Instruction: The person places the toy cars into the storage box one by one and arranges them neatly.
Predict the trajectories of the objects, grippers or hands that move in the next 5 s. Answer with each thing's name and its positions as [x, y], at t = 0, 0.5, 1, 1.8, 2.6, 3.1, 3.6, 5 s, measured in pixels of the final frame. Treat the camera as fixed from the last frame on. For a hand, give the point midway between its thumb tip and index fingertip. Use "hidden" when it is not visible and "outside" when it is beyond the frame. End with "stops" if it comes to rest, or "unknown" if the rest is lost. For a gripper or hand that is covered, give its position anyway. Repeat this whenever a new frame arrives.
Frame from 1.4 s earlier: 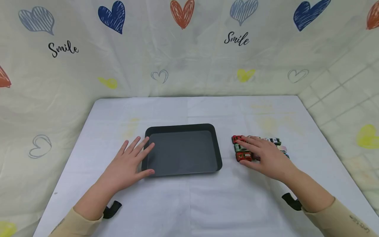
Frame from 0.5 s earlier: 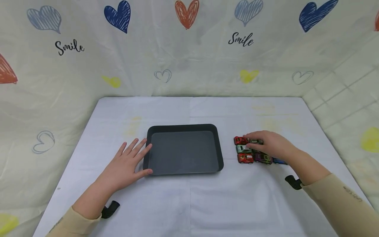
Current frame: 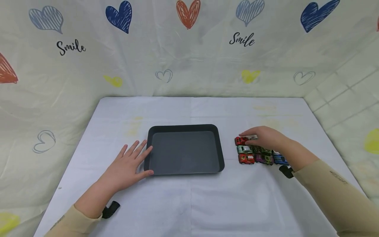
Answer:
red toy car: [241, 141] [241, 140] [241, 140] [237, 132] [208, 131] [190, 140] [174, 151] [162, 161]
right hand: [248, 141] [246, 141] [245, 140] [242, 133] [212, 132] [194, 142] [178, 151] [165, 161]

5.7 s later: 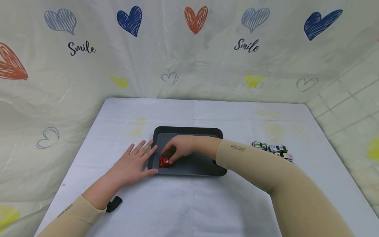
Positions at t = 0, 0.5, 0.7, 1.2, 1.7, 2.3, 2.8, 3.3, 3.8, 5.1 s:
mint green toy car: [247, 153] [247, 153] [247, 153] [247, 153] [247, 153] [246, 153] [244, 151] [242, 144] [228, 138] [175, 144]
right hand: [169, 159] [184, 148] [196, 143] [234, 145] [252, 151] [251, 154] [249, 151] [246, 145] [231, 139] [177, 144]

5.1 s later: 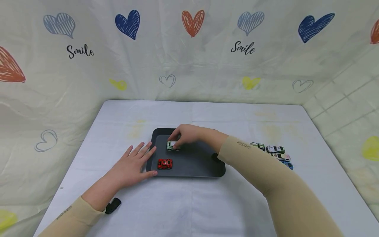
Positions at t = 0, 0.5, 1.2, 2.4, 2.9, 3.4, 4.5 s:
mint green toy car: [173, 145] [168, 150] stops
right hand: [175, 145] [169, 150] [168, 149] [207, 140] [241, 151] [250, 158] [250, 161]

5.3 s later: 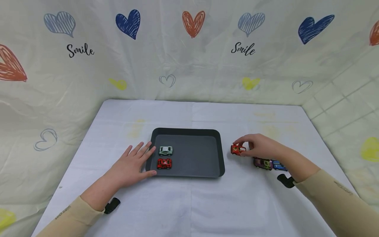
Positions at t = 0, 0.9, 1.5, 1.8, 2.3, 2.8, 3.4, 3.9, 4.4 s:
orange-red toy car with white markings: [239, 149] [198, 134] [178, 135] [173, 137] [169, 140] stops
right hand: [243, 151] [201, 136] [180, 136] [174, 138] [172, 141] [170, 141] [171, 137] [182, 130] [217, 135]

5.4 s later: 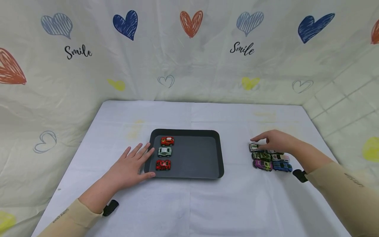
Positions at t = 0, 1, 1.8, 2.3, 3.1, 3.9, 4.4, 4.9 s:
white and blue toy car with green stripes: [256, 147] [253, 143] [229, 133] [202, 135] [186, 142] stops
right hand: [259, 146] [256, 143] [233, 134] [204, 135] [188, 143] [186, 142] [186, 142] [186, 139]

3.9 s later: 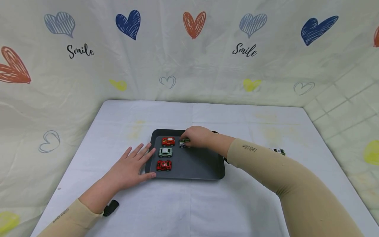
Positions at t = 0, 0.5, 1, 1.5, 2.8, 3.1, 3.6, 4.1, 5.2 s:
black and lime green toy car: [262, 158] [262, 158] [262, 158] [262, 158] [262, 158] [262, 157] [262, 156] [259, 149] [206, 142]
right hand: [187, 143] [187, 143] [187, 140] [197, 134] [264, 157] [266, 159] [266, 158] [263, 151] [210, 145]

